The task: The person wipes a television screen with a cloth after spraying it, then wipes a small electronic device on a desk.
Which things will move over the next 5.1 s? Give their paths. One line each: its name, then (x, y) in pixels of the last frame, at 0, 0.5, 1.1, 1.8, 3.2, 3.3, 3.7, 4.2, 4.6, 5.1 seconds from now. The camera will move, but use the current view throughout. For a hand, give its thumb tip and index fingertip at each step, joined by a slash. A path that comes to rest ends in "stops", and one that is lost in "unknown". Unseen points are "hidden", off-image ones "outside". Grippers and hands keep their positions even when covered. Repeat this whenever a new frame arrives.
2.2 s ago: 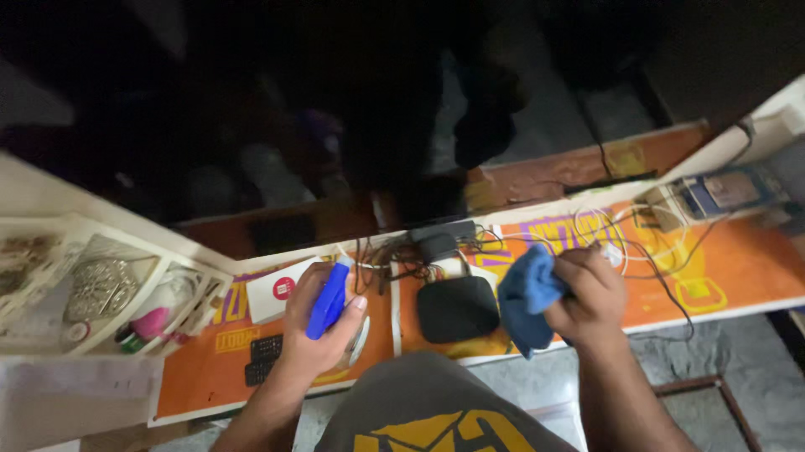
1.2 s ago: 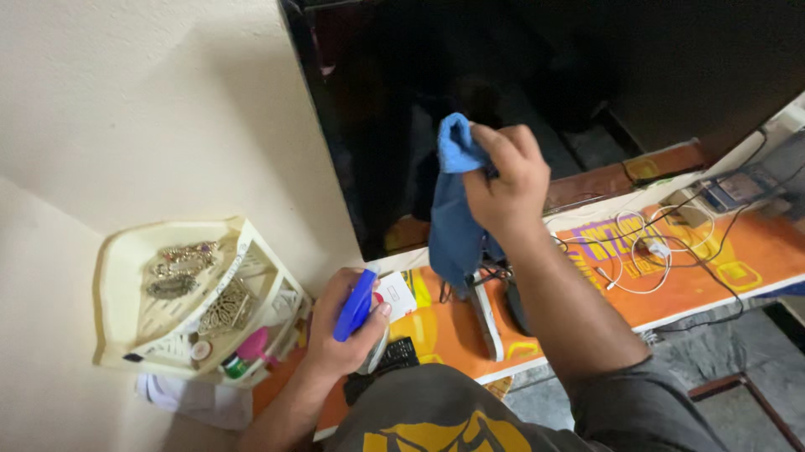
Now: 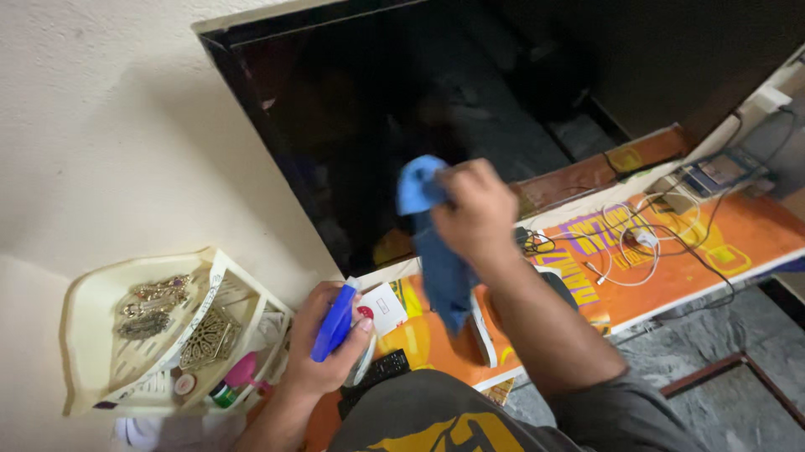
blue cleaning cloth: (436, 245) (480, 248) (579, 187) (625, 160) (665, 176) (629, 204) (683, 154) (769, 105) (698, 208) (744, 168)
spray bottle with blue trigger head: (340, 326) (390, 311) (436, 297) (489, 298) (533, 287) (529, 287) (531, 288) (517, 287) (520, 286) (515, 294)
left hand: (365, 320)/(356, 301) (413, 303)/(404, 282) (458, 288)/(446, 269) (509, 287)/(498, 265) (549, 278)/(540, 258) (546, 278)/(537, 259) (545, 280)/(539, 260) (532, 280)/(523, 257) (535, 278)/(525, 256) (532, 286)/(522, 268)
right hand: (439, 195)/(435, 176) (476, 219)/(472, 199) (593, 144)/(605, 123) (641, 123)/(654, 93) (686, 136)/(696, 117) (637, 171)/(643, 152) (704, 130)/(713, 109) outside (709, 160)/(726, 145) (789, 109)/outside

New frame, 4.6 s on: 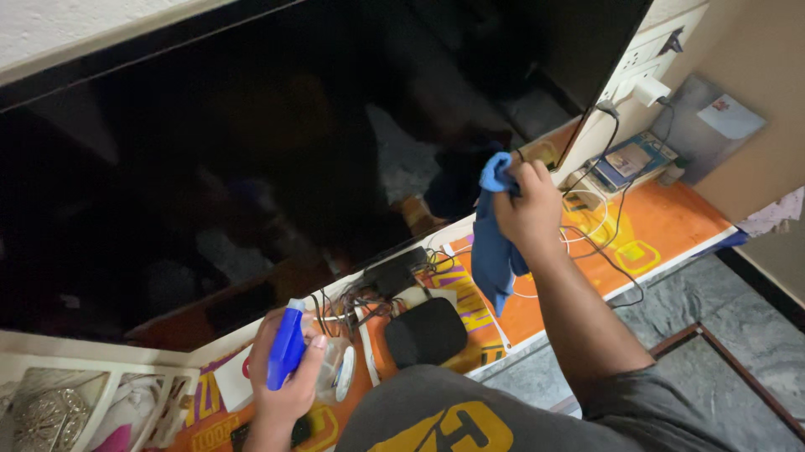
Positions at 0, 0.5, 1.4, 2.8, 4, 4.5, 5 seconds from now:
blue cleaning cloth: (494, 232) (528, 186) (533, 213) (398, 373) outside (336, 341) (357, 176)
spray bottle with blue trigger head: (297, 352) (295, 360) (291, 358) (273, 394) outside (137, 447) outside
left hand: (319, 338)/(306, 316) (319, 345)/(307, 328) (314, 341)/(302, 326) (311, 391)/(290, 361) outside/(183, 443) (167, 434)/(157, 418) outside/(144, 432)
right hand: (498, 180)/(507, 165) (555, 121)/(567, 122) (553, 172)/(561, 160) (392, 354)/(390, 338) outside/(253, 400) (362, 324)/(367, 302) (369, 104)/(377, 91)

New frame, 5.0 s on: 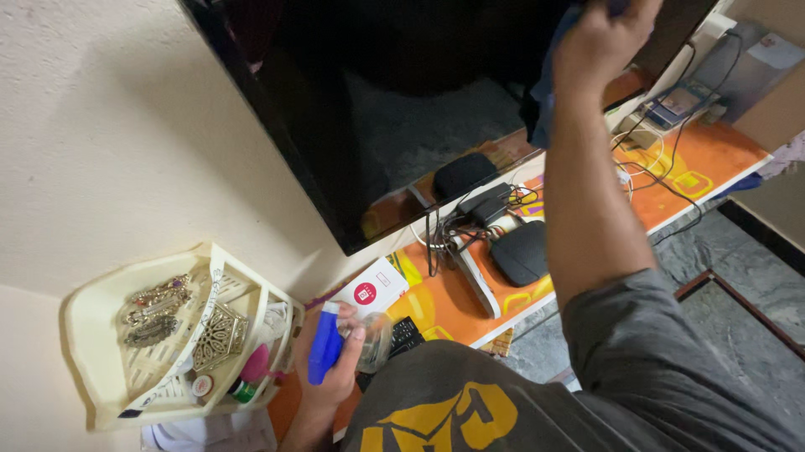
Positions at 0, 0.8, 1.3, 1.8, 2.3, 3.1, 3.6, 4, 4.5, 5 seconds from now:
blue cleaning cloth: (548, 75) (385, 186) (423, 147) (577, 58) outside outside (497, 18) (333, 164) (475, 135) (603, 74)
spray bottle with blue trigger head: (336, 344) (372, 343) (406, 322) (456, 266) (470, 262) (446, 289) (341, 354) (311, 351) (372, 301) (442, 259)
left hand: (356, 331)/(346, 313) (390, 329)/(380, 311) (421, 308)/(411, 293) (468, 253)/(461, 238) (483, 251)/(473, 237) (462, 273)/(451, 260) (360, 332)/(343, 318) (329, 334)/(316, 324) (388, 285)/(381, 277) (457, 245)/(450, 234)
right hand: outside (369, 260)/(358, 265) (399, 204)/(374, 193) (554, 101)/(548, 74) (685, 16)/outside (689, 0)/outside (458, 84)/(487, 17) (320, 212)/(276, 199) (452, 187)/(425, 172) (575, 116)/(574, 91)

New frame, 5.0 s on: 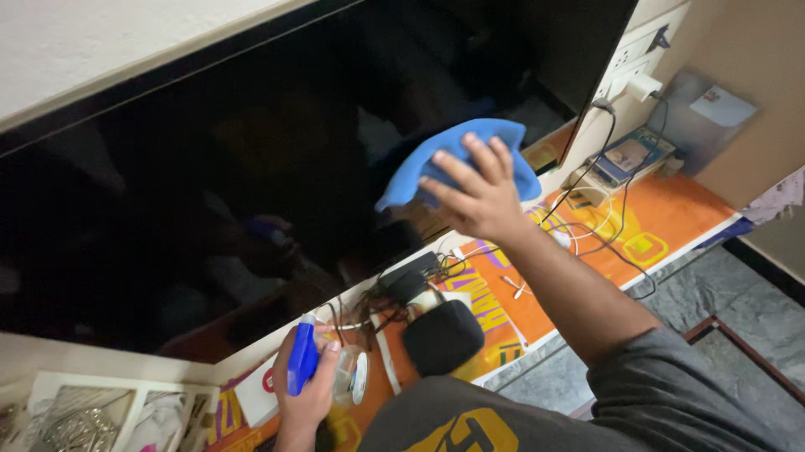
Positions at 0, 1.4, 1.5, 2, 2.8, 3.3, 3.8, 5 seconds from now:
blue cleaning cloth: (455, 159) (491, 139) (463, 143) (205, 240) (324, 234) (537, 85) (406, 255) (424, 320)
spray bottle with blue trigger head: (312, 360) (290, 367) (273, 376) (172, 442) (240, 411) (318, 372) (344, 356) (297, 440)
left hand: (332, 343)/(324, 330) (315, 355)/(306, 343) (296, 365)/(286, 353) (202, 426)/(191, 414) (265, 395)/(258, 385) (339, 356)/(331, 341) (369, 343)/(357, 328) (331, 433)/(320, 397)
right hand: (441, 200)/(424, 181) (488, 123)/(539, 88) (451, 136)/(501, 96) (203, 277)/(189, 235) (320, 271)/(289, 264) (551, 86)/(563, 48) (442, 249)/(422, 239) (405, 356)/(419, 305)

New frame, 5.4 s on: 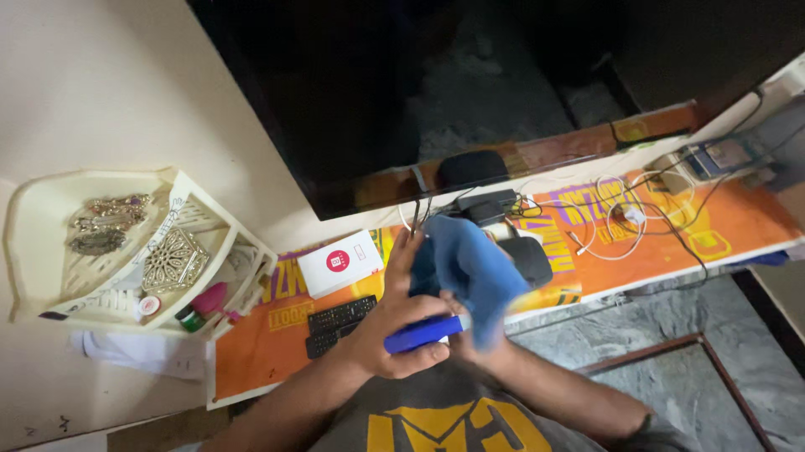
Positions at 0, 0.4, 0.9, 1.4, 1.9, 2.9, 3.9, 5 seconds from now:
blue cleaning cloth: (468, 270) (478, 248) (502, 204) (581, 177) (562, 148) (491, 98) (492, 27) (448, 99)
spray bottle with blue trigger head: (424, 334) (442, 324) (493, 294) (619, 258) (655, 217) (656, 167) (641, 175) (607, 215)
left hand: (447, 352)/(458, 311) (459, 335)/(441, 282) (518, 297)/(477, 254) (579, 240)/(536, 197) (552, 171)/(574, 165) (492, 99)/(513, 77) (461, 43)/outside (438, 87)/(468, 61)
right hand: (451, 290)/(473, 249) (498, 313)/(469, 264) (492, 372)/(492, 255) (597, 285)/(597, 230) (637, 227)/(657, 174) (631, 178)/(661, 139) (617, 183)/(636, 149) (587, 215)/(612, 173)

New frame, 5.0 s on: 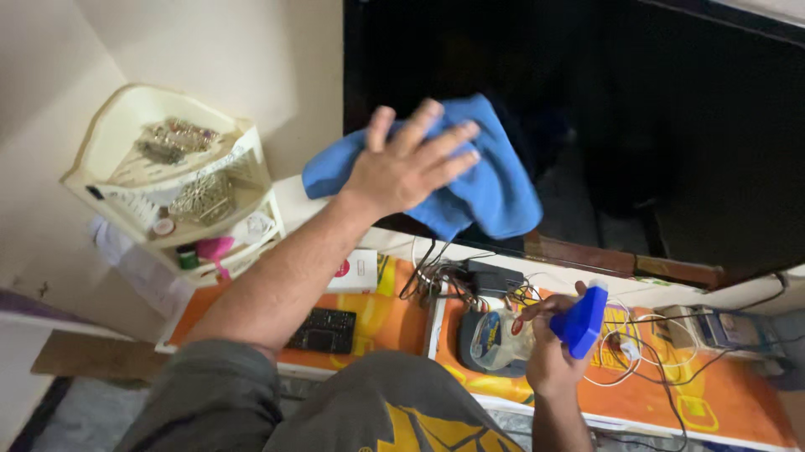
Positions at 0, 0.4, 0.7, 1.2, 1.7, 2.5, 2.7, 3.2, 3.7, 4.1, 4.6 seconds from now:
blue cleaning cloth: (447, 169) (431, 174) (439, 183) (452, 197) (526, 251) (521, 257) (460, 263) (421, 248) (458, 248) (470, 151) (400, 296)
spray bottle with blue trigger head: (560, 326) (561, 324) (562, 305) (594, 316) (648, 344) (646, 354) (636, 345) (540, 288) (594, 337) (605, 358) (569, 338)
left hand: (443, 157)/(469, 146) (418, 165)/(438, 149) (411, 164)/(437, 154) (431, 184)/(445, 168) (542, 251)/(559, 245) (516, 253)/(536, 247) (451, 270)/(473, 255) (437, 272)/(448, 242) (444, 256)/(454, 222) (423, 156)/(417, 114) (374, 299)/(364, 282)
right hand: (542, 320)/(576, 290) (536, 314)/(570, 295) (537, 298)/(573, 272) (566, 314)/(595, 284) (619, 342)/(642, 312) (624, 354)/(636, 326) (610, 353)/(616, 320) (513, 305)/(512, 263) (574, 344)/(578, 298) (588, 359)/(595, 324) (552, 346)/(554, 317)

